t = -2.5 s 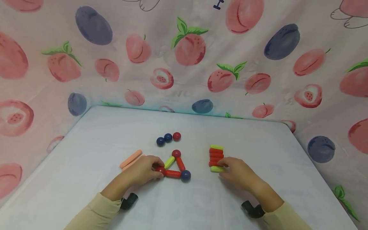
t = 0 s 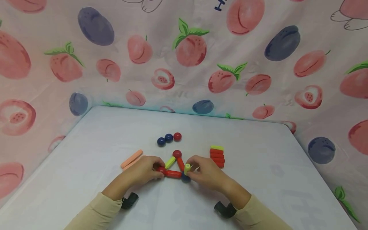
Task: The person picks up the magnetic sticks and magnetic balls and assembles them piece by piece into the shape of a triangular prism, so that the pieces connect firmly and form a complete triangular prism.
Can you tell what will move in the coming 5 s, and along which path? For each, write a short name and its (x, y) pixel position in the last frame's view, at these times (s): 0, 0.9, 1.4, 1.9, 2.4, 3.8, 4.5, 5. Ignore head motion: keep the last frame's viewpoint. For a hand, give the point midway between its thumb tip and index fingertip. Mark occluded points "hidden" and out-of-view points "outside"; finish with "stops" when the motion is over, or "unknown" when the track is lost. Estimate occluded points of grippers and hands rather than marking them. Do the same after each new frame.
yellow magnetic stick: (187, 169) (185, 171) (184, 173) (180, 176) stops
red magnetic stick: (219, 165) (219, 165) (219, 165) (219, 165) (217, 166) (187, 149) (181, 152) (181, 152)
left hand: (166, 173) (165, 172) (165, 170) (164, 168) stops
right hand: (186, 170) (185, 173) (184, 175) (212, 167) (218, 167) (187, 151) (181, 152) (184, 152)

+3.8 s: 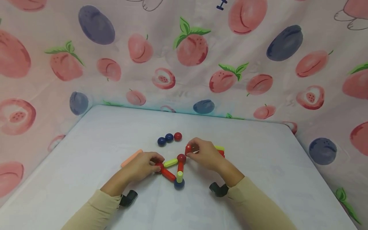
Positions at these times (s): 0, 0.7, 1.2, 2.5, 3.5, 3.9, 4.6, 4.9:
red magnetic ball: (178, 137) (178, 137) (178, 137) (178, 137) (182, 138) (182, 141) (189, 142) (187, 153)
right hand: (187, 151) (182, 152) (184, 152) (184, 135) (184, 137) (182, 140) (189, 142) (187, 153)

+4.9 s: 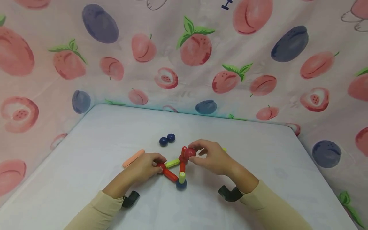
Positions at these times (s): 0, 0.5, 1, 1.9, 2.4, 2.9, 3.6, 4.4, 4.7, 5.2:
red magnetic ball: (190, 153) (183, 168) stops
blue magnetic ball: (171, 137) (171, 137) (171, 137) (171, 137) (171, 137) (171, 137) (171, 137) (188, 139) (184, 134) (183, 140)
right hand: (189, 153) (183, 168) (182, 170) (185, 168) (193, 146) (183, 135) (173, 137) (184, 140) (181, 134) (182, 139)

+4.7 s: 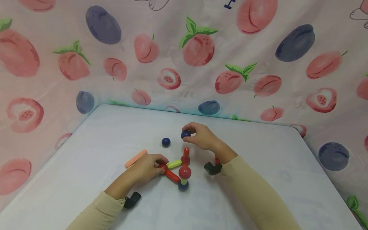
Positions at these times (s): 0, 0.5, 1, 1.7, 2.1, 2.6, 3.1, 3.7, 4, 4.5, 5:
yellow magnetic stick: (184, 180) (184, 180) (184, 180) (184, 180) (182, 182) (175, 183) (175, 183) (174, 181) (168, 174) (161, 161) (163, 160)
red magnetic stick: (186, 153) (186, 153) (186, 153) (186, 153) (186, 155) (191, 160) (191, 160) (191, 161) (193, 164) (183, 174) (178, 180)
red magnetic ball: (185, 172) (185, 172) (185, 172) (185, 172) (183, 174) (175, 174) (175, 174) (173, 171) (169, 164) (163, 151) (163, 150)
blue magnetic ball: (186, 135) (185, 141) (186, 145) (187, 146) (188, 147) (192, 151) (193, 151) (193, 152) (195, 155) (184, 165) (179, 171)
left hand: (169, 167) (168, 167) (168, 167) (168, 167) (168, 167) (169, 161) (173, 161) (179, 171) (174, 164) (167, 151) (168, 149)
right hand: (183, 134) (184, 140) (184, 144) (186, 146) (187, 148) (190, 153) (191, 153) (190, 152) (189, 156) (182, 165) (177, 172)

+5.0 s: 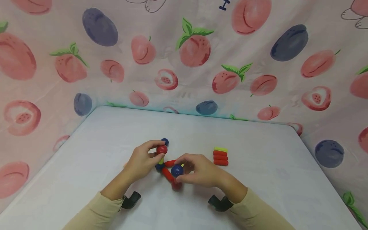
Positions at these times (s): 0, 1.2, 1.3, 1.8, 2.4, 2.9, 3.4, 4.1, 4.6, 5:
red magnetic stick: (221, 163) (221, 163) (221, 163) (221, 163) (221, 167) (215, 170) (205, 166) (191, 155) (187, 154) (185, 153)
right hand: (175, 171) (207, 161) (213, 161) (220, 163) (218, 166) (212, 171) (202, 167) (191, 153) (188, 152) (186, 152)

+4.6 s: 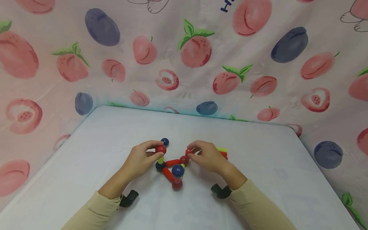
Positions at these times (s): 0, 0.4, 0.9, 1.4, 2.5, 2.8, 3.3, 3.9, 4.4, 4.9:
blue magnetic ball: (165, 142) (165, 142) (165, 142) (165, 142) (165, 142) (165, 142) (165, 142) (165, 142) (165, 141) (174, 146)
right hand: (188, 152) (186, 152) (185, 152) (185, 152) (185, 152) (185, 149) (179, 136) (170, 139) (167, 141) (174, 145)

